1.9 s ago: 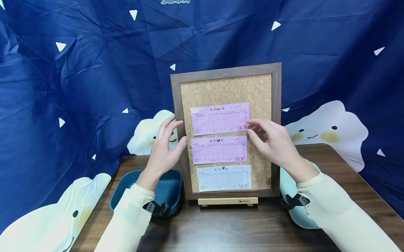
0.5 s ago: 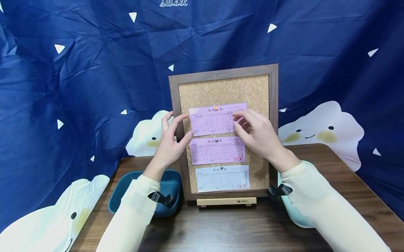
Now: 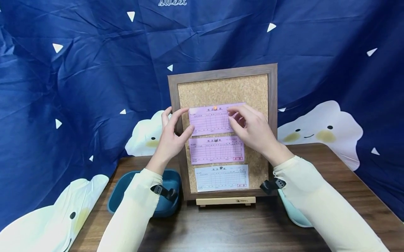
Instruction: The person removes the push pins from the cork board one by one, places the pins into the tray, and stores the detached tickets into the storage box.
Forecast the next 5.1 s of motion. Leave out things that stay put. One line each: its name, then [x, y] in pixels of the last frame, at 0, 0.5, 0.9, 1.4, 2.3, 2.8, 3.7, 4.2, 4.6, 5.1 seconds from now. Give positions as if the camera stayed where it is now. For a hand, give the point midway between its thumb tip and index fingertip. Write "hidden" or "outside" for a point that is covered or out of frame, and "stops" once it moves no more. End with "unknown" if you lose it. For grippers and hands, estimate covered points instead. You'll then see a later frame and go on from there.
right hand: [233, 115] [226, 111] [223, 111] stops

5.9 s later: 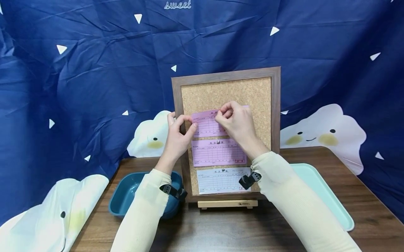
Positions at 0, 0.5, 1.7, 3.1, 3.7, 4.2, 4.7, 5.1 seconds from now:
pink paper ticket: [217, 122] [217, 122] [218, 121] [213, 122] [212, 122] [210, 122] [206, 121] [203, 122]
orange push pin: [218, 111] [219, 111] [221, 113] [224, 115] [225, 115] [228, 116] [230, 116] [232, 116]
left hand: [200, 124] [200, 123] [199, 123] [194, 124] [192, 124] [191, 124] [186, 124] [183, 124]
right hand: [225, 113] [226, 113] [228, 116] [231, 117] [232, 118] [235, 119] [237, 119] [239, 119]

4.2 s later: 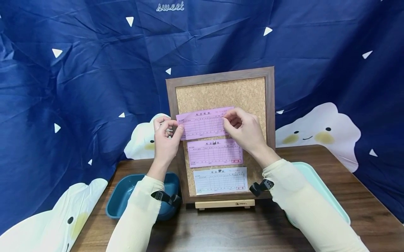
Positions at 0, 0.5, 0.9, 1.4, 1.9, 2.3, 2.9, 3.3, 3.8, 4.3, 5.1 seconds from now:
pink paper ticket: [205, 123] [201, 123] [199, 124] [195, 123] [194, 123] [191, 123] [188, 124] [185, 125] [184, 125] [181, 126] [177, 129]
orange push pin: [223, 117] [225, 117] [227, 117] [228, 118] [228, 118] [230, 118] [233, 118] [237, 118] [243, 122] [246, 124] [256, 127]
left hand: [186, 126] [181, 126] [178, 126] [175, 126] [174, 125] [171, 125] [167, 126] [164, 127] [163, 127] [160, 128] [156, 131]
right hand: [230, 120] [232, 120] [234, 120] [234, 120] [235, 120] [236, 119] [240, 119] [244, 119] [248, 121] [252, 125] [263, 128]

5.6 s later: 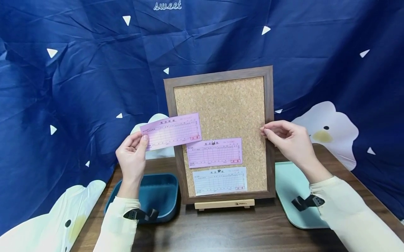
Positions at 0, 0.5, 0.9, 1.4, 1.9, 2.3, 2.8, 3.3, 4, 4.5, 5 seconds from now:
pink paper ticket: [171, 132] [169, 134] [168, 135] [165, 137] [163, 139] [161, 141] [158, 145] [152, 147] [151, 152] [149, 157] [150, 161]
orange push pin: [263, 129] [266, 131] [269, 133] [271, 136] [274, 138] [277, 141] [280, 142] [282, 144] [285, 150] [285, 154] [287, 157]
left hand: [151, 133] [149, 136] [147, 137] [144, 138] [142, 141] [141, 143] [138, 147] [133, 149] [131, 154] [129, 158] [130, 161]
right hand: [268, 130] [274, 132] [276, 134] [279, 137] [281, 138] [285, 141] [288, 143] [289, 145] [292, 149] [293, 153] [294, 157]

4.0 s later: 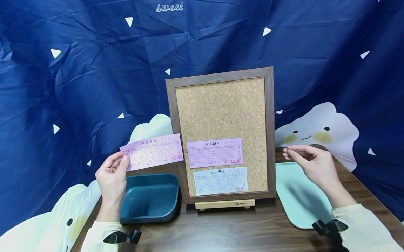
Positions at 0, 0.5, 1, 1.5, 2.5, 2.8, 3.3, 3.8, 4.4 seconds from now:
pink paper ticket: [152, 152] [150, 157] [151, 160] [149, 164] [149, 172] [149, 174] [149, 178] [150, 182] [150, 186]
orange push pin: [285, 150] [286, 154] [288, 157] [291, 162] [294, 171] [294, 174] [295, 177] [295, 181] [296, 184]
left hand: [132, 154] [131, 157] [132, 161] [131, 164] [129, 172] [130, 174] [130, 177] [131, 180] [133, 182]
right hand: [292, 150] [293, 154] [294, 157] [297, 162] [300, 172] [300, 174] [301, 177] [300, 181] [301, 185]

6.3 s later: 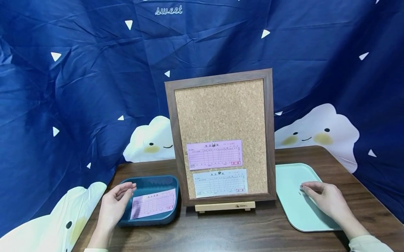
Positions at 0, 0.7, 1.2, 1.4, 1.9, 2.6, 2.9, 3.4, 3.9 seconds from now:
left hand: [138, 185] [140, 181] [144, 180] [145, 179] [147, 176] [155, 174] [158, 173] [163, 173] [165, 172]
right hand: [307, 186] [308, 176] [308, 172] [307, 170] [303, 167] [296, 165] [294, 165] [292, 164] [291, 163]

